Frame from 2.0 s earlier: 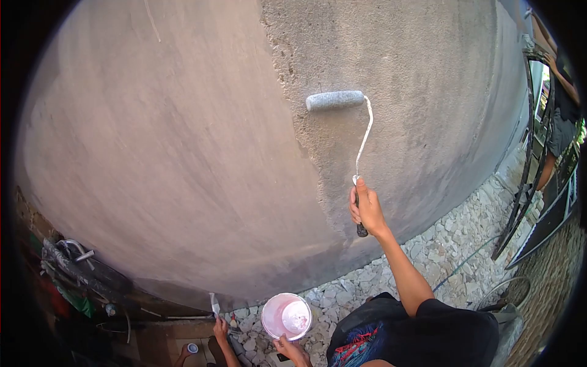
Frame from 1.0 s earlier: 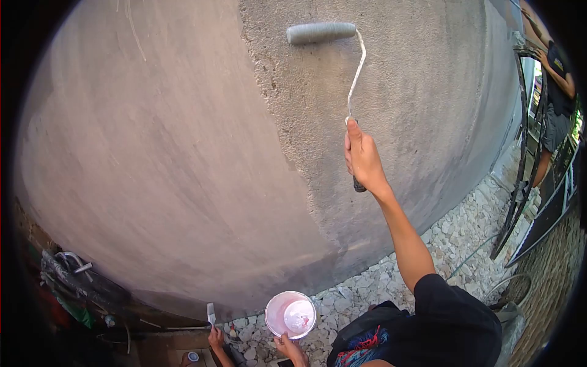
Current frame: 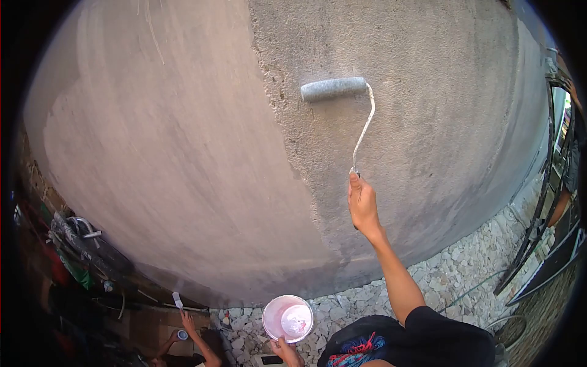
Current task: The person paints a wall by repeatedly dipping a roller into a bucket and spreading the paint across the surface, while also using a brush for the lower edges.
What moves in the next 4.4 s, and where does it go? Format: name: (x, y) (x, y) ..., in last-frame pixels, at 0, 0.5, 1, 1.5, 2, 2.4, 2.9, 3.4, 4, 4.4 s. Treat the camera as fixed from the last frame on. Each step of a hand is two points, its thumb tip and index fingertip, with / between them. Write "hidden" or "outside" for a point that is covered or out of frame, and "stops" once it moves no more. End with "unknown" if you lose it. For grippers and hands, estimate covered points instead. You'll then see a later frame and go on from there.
paint roller with black handle: (367, 125) (389, 73) (385, 68) (382, 65) (376, 130) (364, 159) (331, 157) (343, 205) (356, 230) (350, 197)
small plastic paint bucket: (288, 319) (303, 318) (310, 307) (305, 308) (308, 306) (302, 312) (291, 321) (291, 316) (296, 318) (302, 320)
left hand: (279, 337)/(273, 336) (295, 335)/(290, 333) (302, 325)/(299, 326) (295, 326)/(286, 323) (298, 325)/(295, 326) (294, 330)/(291, 333) (286, 338)/(284, 339) (283, 334)/(281, 332) (288, 335)/(286, 336) (294, 338)/(290, 336)
right hand: (354, 172)/(351, 192) (375, 124)/(370, 151) (374, 123)/(370, 147) (369, 116)/(365, 141) (360, 178)/(356, 193) (354, 212)/(349, 229) (323, 205)/(325, 224) (338, 241)/(339, 258) (351, 258)/(352, 272) (344, 236)/(345, 253)

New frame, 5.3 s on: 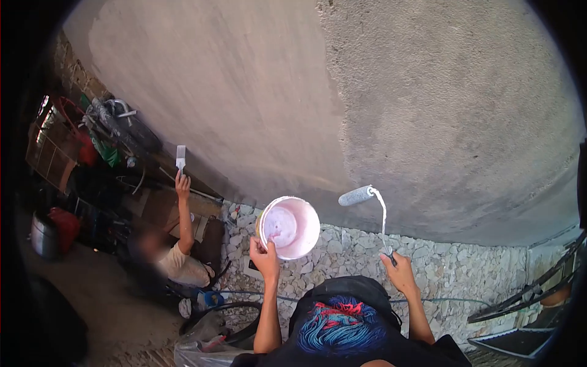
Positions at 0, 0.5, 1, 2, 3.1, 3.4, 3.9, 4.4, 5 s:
paint roller with black handle: (383, 213) (331, 256) (349, 258) (307, 229) (316, 152) (313, 149) (300, 149) (294, 128) (244, 4)
small plastic paint bucket: (288, 228) (305, 226) (335, 246) (302, 218) (256, 242) (260, 243) (257, 240) (258, 234) (259, 232)
left hand: (269, 241)/(265, 247) (292, 241)/(284, 246) (312, 250)/(303, 252) (277, 219)/(271, 224) (248, 250)/(249, 255) (250, 249)/(252, 255) (248, 248)/(250, 254) (249, 242)/(251, 248) (249, 240)/(251, 245)
right hand: (383, 256)/(390, 264) (380, 271)/(385, 263) (380, 272)/(380, 261) (333, 242)/(331, 236) (325, 212)/(334, 199) (323, 204)/(330, 192) (313, 200)/(319, 189) (305, 181)/(312, 168) (258, 57)/(272, 35)

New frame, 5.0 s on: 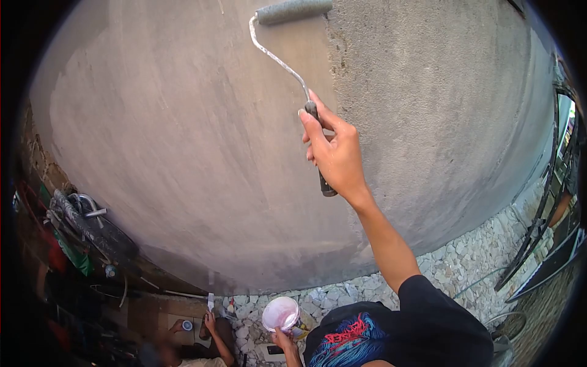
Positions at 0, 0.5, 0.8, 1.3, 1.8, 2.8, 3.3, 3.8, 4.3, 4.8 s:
paint roller with black handle: (281, 62) (298, 144) (305, 195) (304, 118) (313, 181) (290, 120) (291, 104) (297, 136) (279, 79) (310, 227)
small plastic paint bucket: (283, 316) (287, 324) (287, 323) (287, 321) (286, 322) (286, 328) (293, 328) (293, 333) (292, 325) (291, 326)
left hand: (276, 327)/(279, 331) (281, 334)/(285, 339) (281, 333)/(285, 338) (281, 331)/(284, 335) (280, 332)/(284, 336) (283, 338)/(288, 342) (289, 338)/(295, 342) (289, 343)/(296, 348) (287, 341)/(293, 342) (284, 336)/(289, 340)
right hand: (306, 122)/(309, 99) (320, 195)/(324, 177) (320, 233)/(321, 217) (325, 175)/(321, 157) (336, 222)/(333, 205) (314, 177)/(309, 159) (313, 157)/(309, 139) (316, 181)/(313, 163) (300, 134)/(294, 118) (323, 257)/(322, 243)

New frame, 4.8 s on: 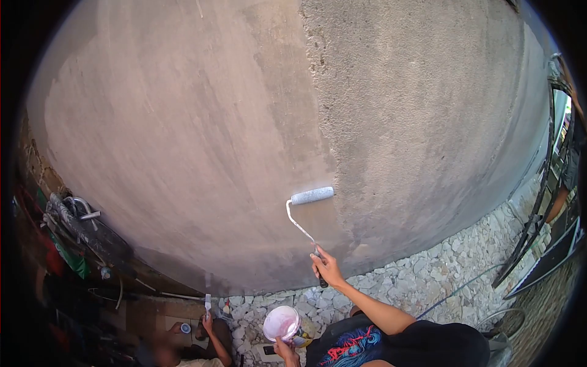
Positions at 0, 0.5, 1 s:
paint roller with black handle: (298, 227) (288, 188) (291, 192)
small plastic paint bucket: (283, 326) (287, 320) (284, 314)
right hand: (311, 257)/(311, 243) (303, 226)/(302, 211) (310, 229)/(308, 215)

